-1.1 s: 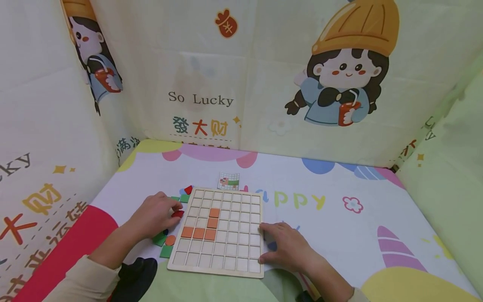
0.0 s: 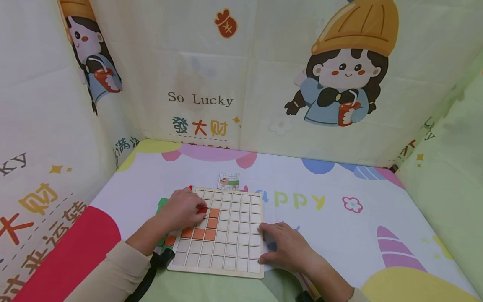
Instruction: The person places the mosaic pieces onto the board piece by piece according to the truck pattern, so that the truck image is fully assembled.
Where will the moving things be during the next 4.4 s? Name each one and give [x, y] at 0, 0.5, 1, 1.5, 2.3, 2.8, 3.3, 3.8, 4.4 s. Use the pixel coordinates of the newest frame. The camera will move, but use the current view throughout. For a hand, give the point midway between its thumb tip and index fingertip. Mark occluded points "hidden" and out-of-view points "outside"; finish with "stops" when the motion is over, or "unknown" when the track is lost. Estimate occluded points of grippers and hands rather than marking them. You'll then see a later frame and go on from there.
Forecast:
left hand: [202, 216] [206, 217] [205, 216] [204, 212] [185, 190] [188, 188] [189, 189] [183, 191] [185, 192]

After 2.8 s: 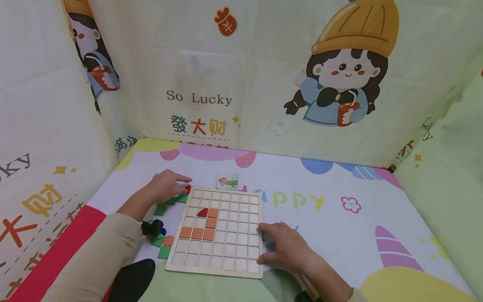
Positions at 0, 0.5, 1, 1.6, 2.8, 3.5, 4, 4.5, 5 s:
red quarter-circle tile: [187, 190] [187, 190] [185, 191] [185, 192] [184, 192] [187, 199] [189, 210] [189, 218] [190, 220]
left hand: [187, 187] [188, 189] [182, 191] [184, 192] [184, 194] [188, 203] [190, 215] [190, 225] [191, 223]

